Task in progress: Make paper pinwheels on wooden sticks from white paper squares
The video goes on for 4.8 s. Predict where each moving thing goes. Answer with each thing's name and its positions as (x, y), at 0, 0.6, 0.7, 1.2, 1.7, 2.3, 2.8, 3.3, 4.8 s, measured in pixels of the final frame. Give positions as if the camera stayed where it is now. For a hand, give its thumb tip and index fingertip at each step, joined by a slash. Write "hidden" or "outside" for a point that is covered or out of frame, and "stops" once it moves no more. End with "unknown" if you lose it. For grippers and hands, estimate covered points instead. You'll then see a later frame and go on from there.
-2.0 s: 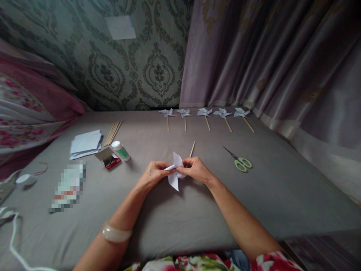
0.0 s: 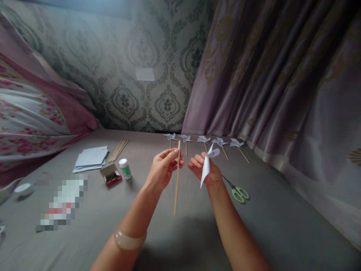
white paper pinwheel head: (208, 160) (214, 145) (214, 145) (208, 148) (208, 148) (210, 149) (211, 149) (210, 149) (185, 142)
thin wooden stick: (177, 178) (170, 156) (172, 154) (181, 153) (184, 155) (183, 159) (184, 157) (184, 156) (175, 157)
left hand: (181, 151)/(180, 153) (182, 150)/(186, 150) (184, 151)/(187, 154) (190, 154)/(193, 158) (194, 156)/(198, 160) (196, 159)/(201, 163) (197, 158)/(201, 164) (198, 159)/(201, 164) (185, 154)/(184, 156)
right hand: (207, 159)/(201, 161) (213, 140)/(203, 146) (212, 141)/(204, 147) (206, 144)/(203, 148) (204, 143)/(202, 150) (207, 142)/(203, 152) (206, 141)/(204, 152) (204, 141)/(203, 150) (186, 143)/(185, 144)

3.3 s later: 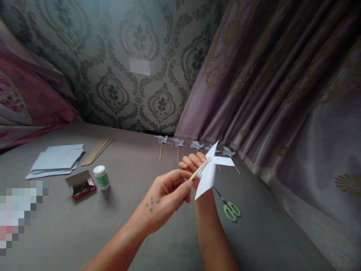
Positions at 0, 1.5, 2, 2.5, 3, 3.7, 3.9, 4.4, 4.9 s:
white paper pinwheel head: (210, 166) (180, 152) (175, 160) (174, 164) (171, 169) (169, 163) (172, 164) (173, 169) (164, 194)
thin wooden stick: (184, 187) (166, 182) (164, 188) (162, 195) (162, 193) (162, 190) (164, 191) (162, 198) (149, 210)
left hand: (197, 181)/(199, 185) (179, 167)/(177, 169) (176, 172)/(174, 173) (174, 175)/(172, 176) (173, 178)/(170, 181) (171, 175)/(169, 176) (172, 175)/(170, 175) (173, 185)/(171, 185) (157, 206)/(155, 206)
right hand: (205, 156)/(200, 165) (181, 153)/(179, 153) (176, 158)/(176, 161) (172, 163)/(173, 163) (168, 169)/(171, 168) (183, 162)/(176, 168) (183, 171)/(180, 171) (186, 184)/(186, 170) (180, 194)/(175, 199)

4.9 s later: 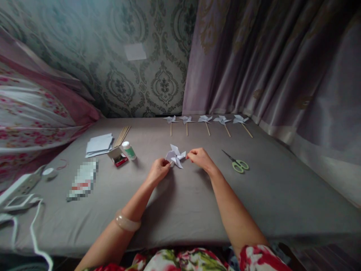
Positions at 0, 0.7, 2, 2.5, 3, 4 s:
white paper pinwheel head: (176, 157) (176, 157) (178, 159) (178, 159) (177, 159) (172, 134)
thin wooden stick: (166, 169) (163, 177) (162, 179) (162, 179) (162, 178) (171, 161)
left hand: (172, 166)/(170, 165) (169, 158)/(171, 156) (176, 164)/(174, 156) (177, 164)/(174, 156) (168, 174)/(164, 176) (175, 155)/(173, 159)
right hand: (188, 156)/(186, 160) (183, 155)/(180, 152) (183, 159)/(180, 156) (182, 159)/(180, 156) (187, 151)/(186, 149) (183, 162)/(181, 163)

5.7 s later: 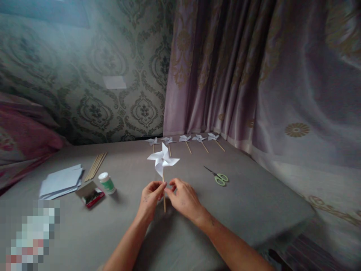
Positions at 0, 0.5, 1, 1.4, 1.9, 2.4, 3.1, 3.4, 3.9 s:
white paper pinwheel head: (163, 160) (157, 160) (191, 153) (228, 151) (218, 147) (218, 148) (221, 145) (221, 146) (218, 147)
thin wooden stick: (164, 188) (164, 182) (201, 172) (236, 164) (225, 158) (224, 158) (227, 158) (228, 158) (224, 158)
right hand: (167, 188)/(169, 185) (169, 194)/(166, 193) (206, 179)/(203, 179) (242, 171)/(239, 173) (229, 163)/(228, 163) (228, 163)/(227, 163) (233, 165)/(232, 165) (233, 164)/(232, 165) (230, 165)/(229, 165)

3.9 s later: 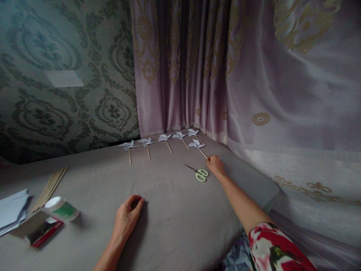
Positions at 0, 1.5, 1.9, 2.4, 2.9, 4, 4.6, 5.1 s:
left hand: (145, 199)/(144, 201) (144, 200)/(144, 202) (145, 199)/(144, 202) (144, 200)/(144, 202) (143, 206)/(146, 206) outside outside/(3, 224) (16, 233)/(15, 223)
right hand: (209, 160)/(208, 160) (205, 158)/(205, 159) (204, 157)/(203, 158) (205, 158)/(204, 158) (193, 174)/(192, 172) (181, 190)/(181, 186) (180, 191)/(180, 187) unknown

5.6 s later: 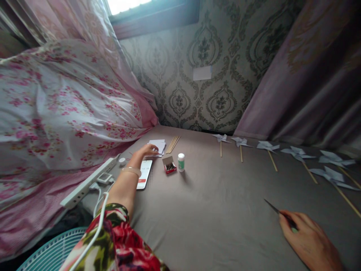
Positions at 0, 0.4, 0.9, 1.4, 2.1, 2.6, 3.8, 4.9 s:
white paper square: (158, 145) (158, 145) (159, 145) (158, 143) (182, 139) (235, 178) (240, 180) (225, 167)
left hand: (159, 153)/(158, 151) (160, 152)/(157, 150) (158, 151)/(157, 147) (156, 147)/(155, 146) (184, 142)/(183, 142) (227, 179)/(228, 180) (237, 179)/(232, 177) (225, 175)/(217, 176)
right hand: (283, 220)/(280, 214) (282, 219)/(280, 214) (282, 219)/(281, 213) (281, 216)/(279, 212) (290, 215)/(284, 209) (247, 178)/(238, 178) (246, 184)/(243, 189) (334, 220)/(334, 220)

